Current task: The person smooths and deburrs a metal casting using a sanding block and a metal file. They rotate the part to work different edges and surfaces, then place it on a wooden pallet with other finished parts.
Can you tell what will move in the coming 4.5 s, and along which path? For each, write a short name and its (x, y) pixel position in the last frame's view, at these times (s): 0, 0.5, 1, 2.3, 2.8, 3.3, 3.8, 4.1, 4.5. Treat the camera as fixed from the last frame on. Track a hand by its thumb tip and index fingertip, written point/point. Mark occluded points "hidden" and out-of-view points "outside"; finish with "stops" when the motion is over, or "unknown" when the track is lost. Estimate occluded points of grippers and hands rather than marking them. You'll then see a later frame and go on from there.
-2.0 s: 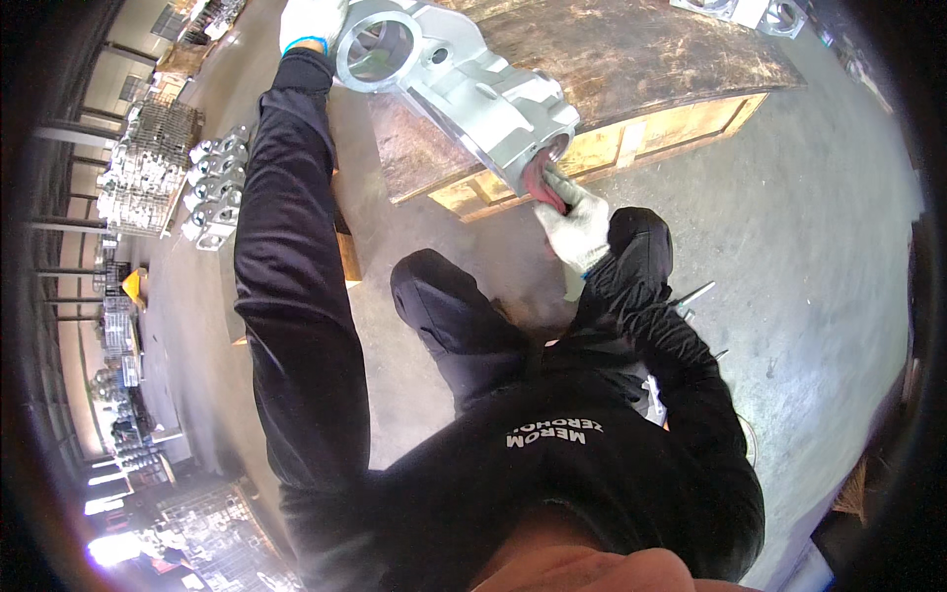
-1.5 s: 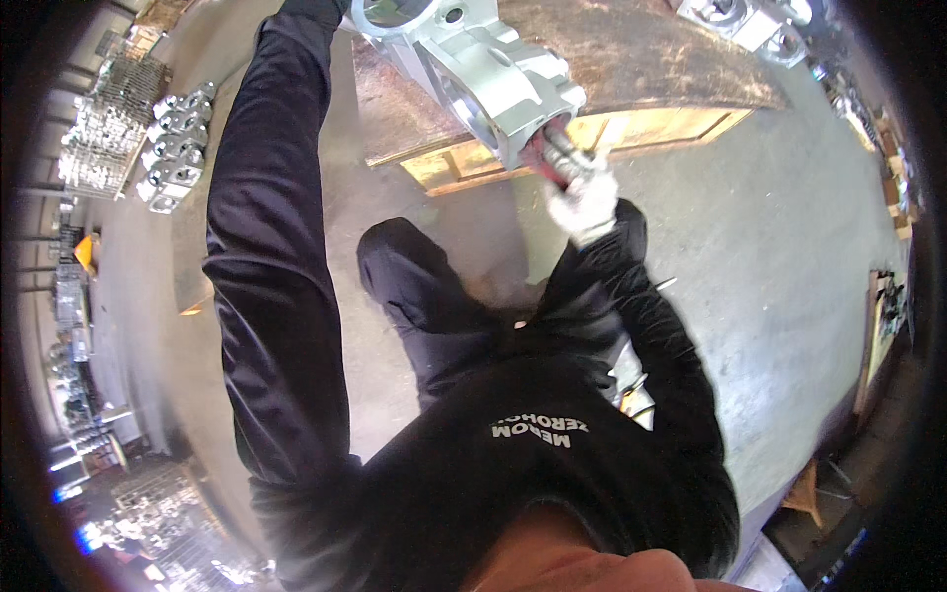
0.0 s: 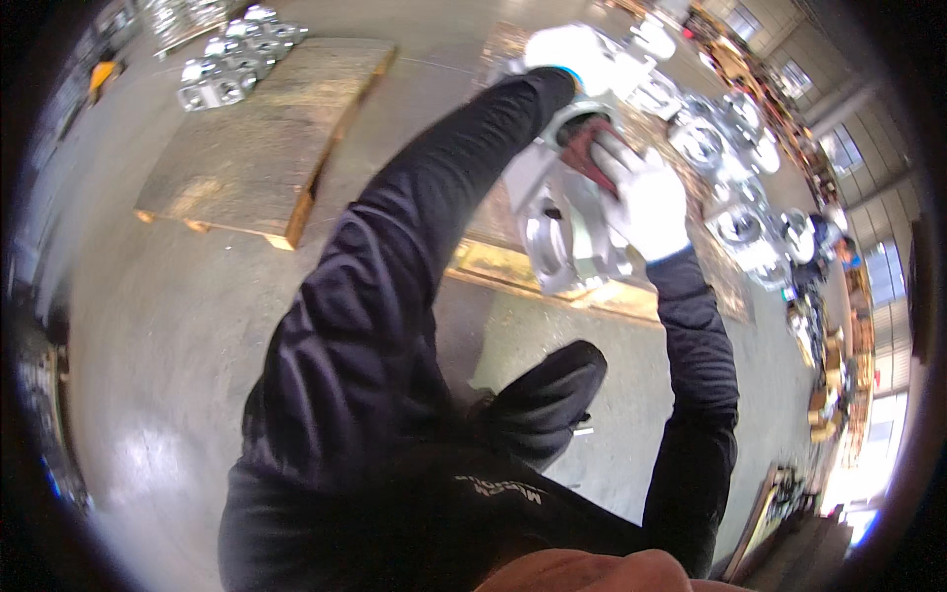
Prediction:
silver metal casting: (562, 200) (556, 201) (552, 172) (526, 183) (520, 177) (519, 172) (523, 176) stops
red sanding block: (589, 152) (575, 173) (596, 176) (574, 244) (582, 240) (597, 288) (604, 242) (604, 154) (602, 160)
left hand: (614, 68)/(593, 54) (606, 63)/(594, 58) (609, 64)/(579, 47) (563, 45)/(562, 41) (559, 41)/(558, 38) (560, 40)/(559, 38) (560, 45)/(558, 41) stops
right hand: (610, 198)/(602, 154) (580, 165)/(577, 146) (615, 158)/(590, 149) (574, 260)/(576, 231) (579, 260)/(577, 246) (599, 289)/(597, 269) (602, 251)/(607, 231) (605, 152)/(607, 144) (605, 165)/(604, 148)

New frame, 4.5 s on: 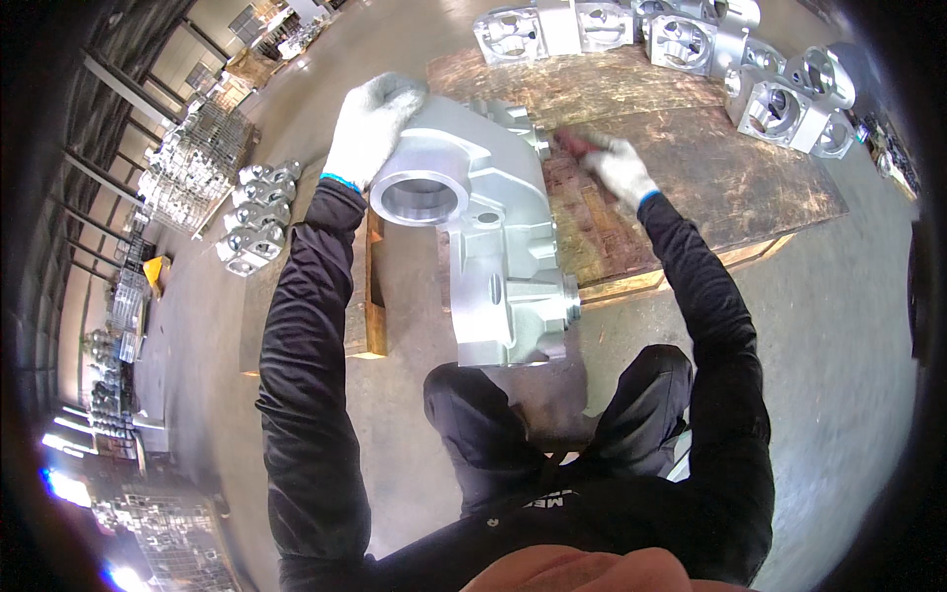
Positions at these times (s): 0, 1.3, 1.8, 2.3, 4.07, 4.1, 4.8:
silver metal casting: (488, 237) (502, 229) (522, 218) (507, 244) (427, 304) (423, 308) (286, 328)
left hand: (417, 97)/(418, 91) (436, 85)/(429, 77) (446, 57)/(442, 59) (440, 81)/(438, 72) (237, 459)/(245, 461) (235, 457)/(243, 460) (221, 299)/(237, 313)
right hand: (581, 152)/(574, 131) (572, 145)/(574, 143) (709, 413)/(723, 403) (682, 431)/(693, 419) (423, 287)/(463, 235) (416, 295)/(455, 242) (274, 323)/(299, 316)

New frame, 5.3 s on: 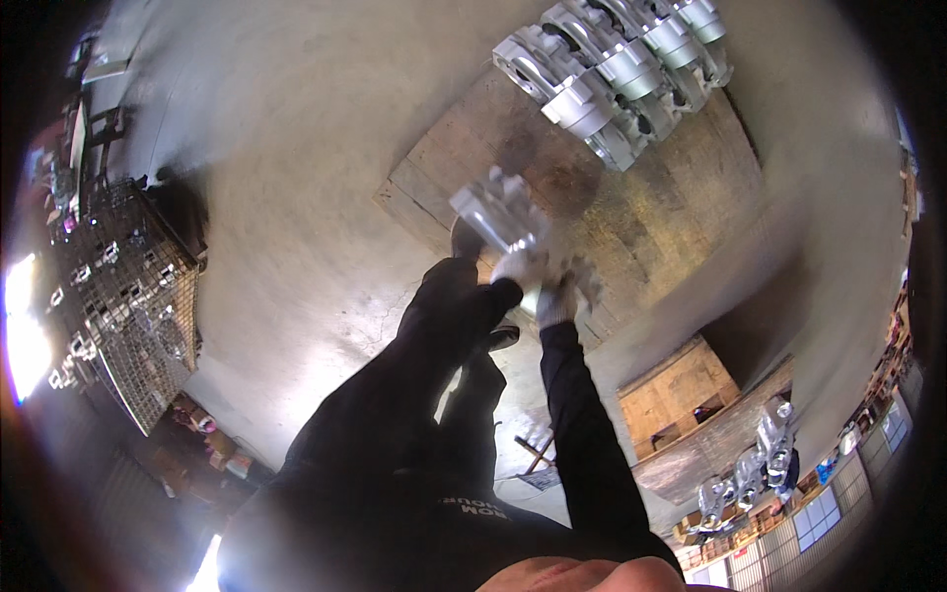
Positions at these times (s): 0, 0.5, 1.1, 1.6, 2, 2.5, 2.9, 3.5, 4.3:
silver metal casting: (512, 231) (525, 128) (535, 146) stops
silver metal casting: (715, 500) (715, 500) (715, 500) (715, 500) (715, 500) (715, 500) (715, 500) (714, 495) (691, 497)
left hand: (548, 256)/(538, 256) (537, 130)/(522, 139) (492, 162)/(482, 147) (389, 336)/(383, 321) (517, 371)/(513, 357) (626, 444)/(626, 430) (643, 452)/(651, 436) (633, 448)/(625, 440) (644, 453)/(647, 441)
right hand: (569, 269)/(560, 255) (565, 150)/(543, 156) (563, 230)/(554, 236) (518, 467)/(520, 461) (482, 476)/(483, 475) (514, 509)/(506, 507) (564, 513)/(561, 508) (706, 485)/(705, 481) (685, 500)/(686, 490)

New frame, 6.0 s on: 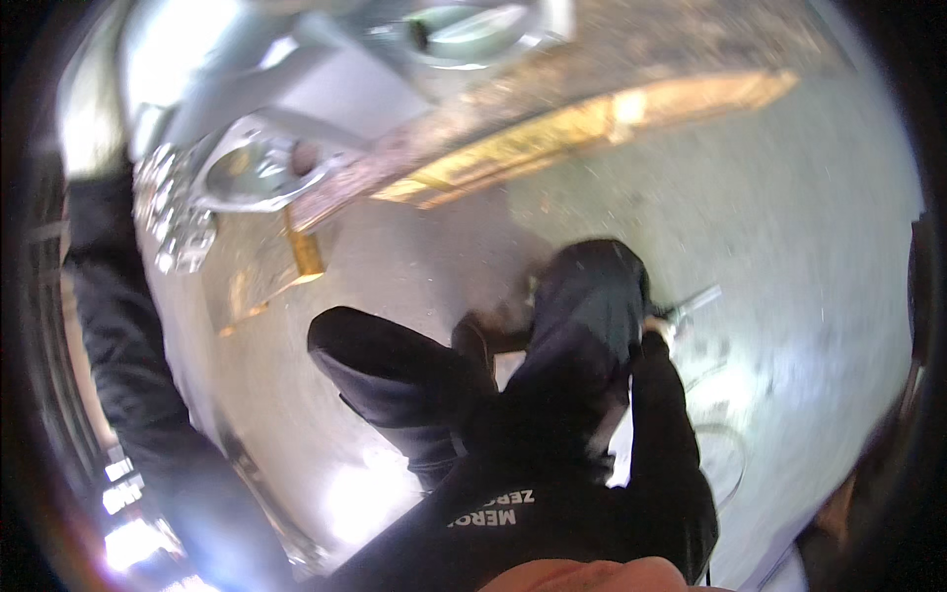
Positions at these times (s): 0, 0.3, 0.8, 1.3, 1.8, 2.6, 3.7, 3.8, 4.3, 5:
silver metal casting: hidden (345, 75) (286, 80) (286, 95) (270, 90) (303, 74) (323, 72) (320, 71) (245, 118) (145, 273)
metal file with dark handle: (690, 305) (704, 303) outside (428, 27) (450, 48) outside outside outside outside (602, 33)
right hand: (644, 317)/(658, 319) (682, 301)/(678, 304) (609, 126)/(650, 58) (434, 120)/(425, 36) (464, 108)/(440, 35) (481, 68)/outside (528, 35)/outside (512, 39)/outside (521, 58)/outside (595, 121)/(615, 40)

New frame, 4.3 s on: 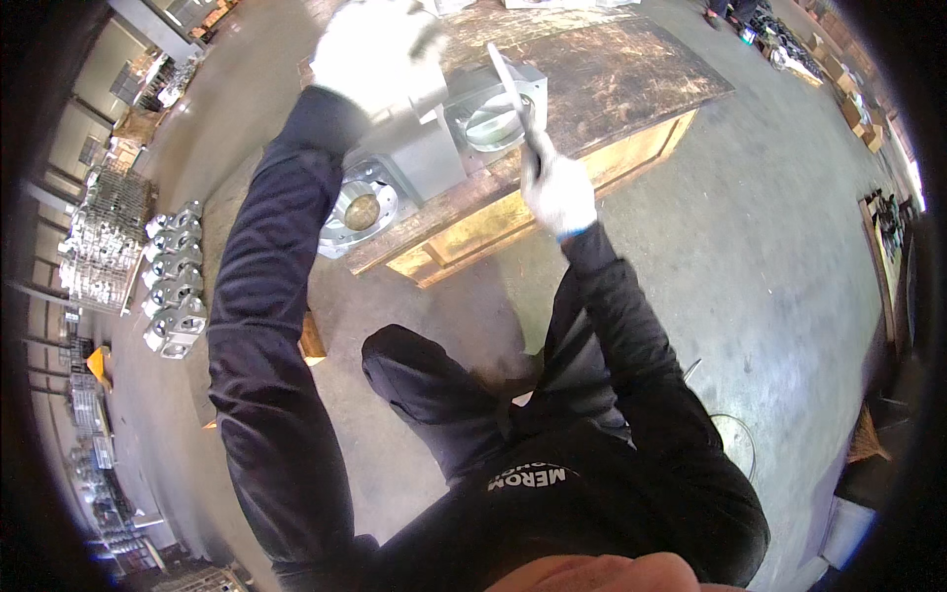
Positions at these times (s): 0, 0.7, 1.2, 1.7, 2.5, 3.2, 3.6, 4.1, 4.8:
silver metal casting: (422, 141) (417, 160) (425, 162) (419, 146) (423, 136) (428, 136) (426, 134) (421, 143) (411, 147)
metal file with dark handle: (513, 98) (561, 123) (556, 90) (567, 108) (558, 98) (557, 97) (551, 89) (530, 67) (574, 60)
left hand: (433, 41)/(417, 24) (469, 82)/(439, 77) (426, 83)/(407, 73) (340, 49)/(342, 49) (325, 63)/(341, 44) (328, 58)/(343, 40) (343, 57)/(353, 46) (341, 96)/(334, 68) (378, 82)/(367, 45)
right hand: (527, 138)/(527, 98) (565, 167)/(569, 124) (575, 156)/(573, 117) (598, 155)/(585, 125) (590, 132)/(575, 115) (585, 131)/(573, 107) (584, 123)/(568, 103) (571, 107)/(555, 82) (605, 98)/(597, 79)

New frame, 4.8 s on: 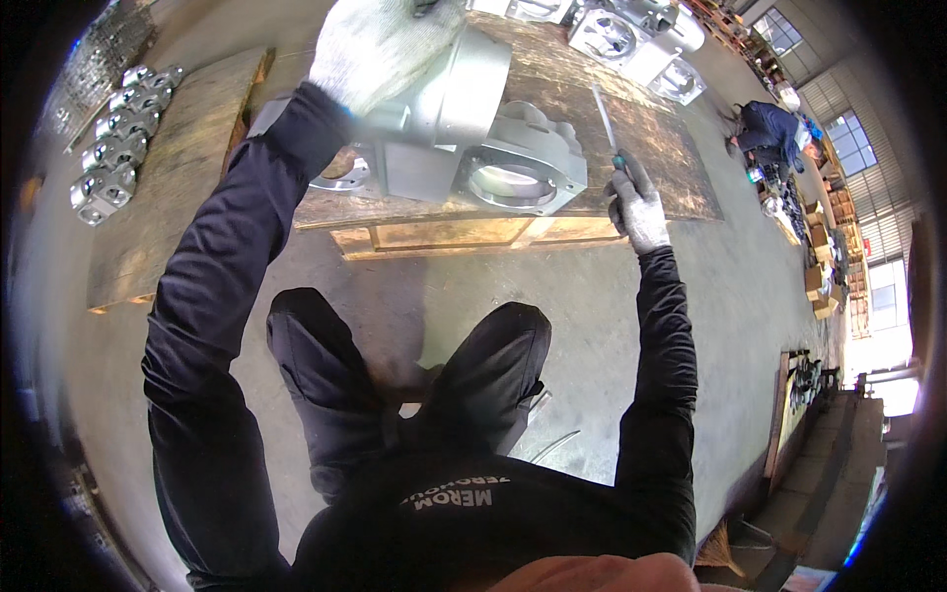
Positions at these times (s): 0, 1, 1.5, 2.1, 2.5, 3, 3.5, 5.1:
silver metal casting: (429, 136) (390, 185) (397, 187) (407, 188) (407, 196) (418, 203) (433, 142) (433, 125)
metal file with dark handle: (610, 130) (603, 168) (590, 163) (515, 141) (500, 138) (475, 115) (488, 149) (466, 138)
left hand: (440, 53)/(453, 10) (422, 281)/(434, 252) (412, 286)/(426, 263) (401, 301)/(421, 276) (410, 283)/(429, 261) (407, 236)/(422, 213) (442, 5)/(436, 0) (431, 2)/outside
right hand: (617, 178)/(618, 157) (625, 185)/(628, 189) (620, 196)/(624, 190) (537, 185)/(528, 162) (524, 166)/(518, 154) (495, 158)/(495, 175) (456, 221)/(475, 177) (467, 165)/(448, 146)

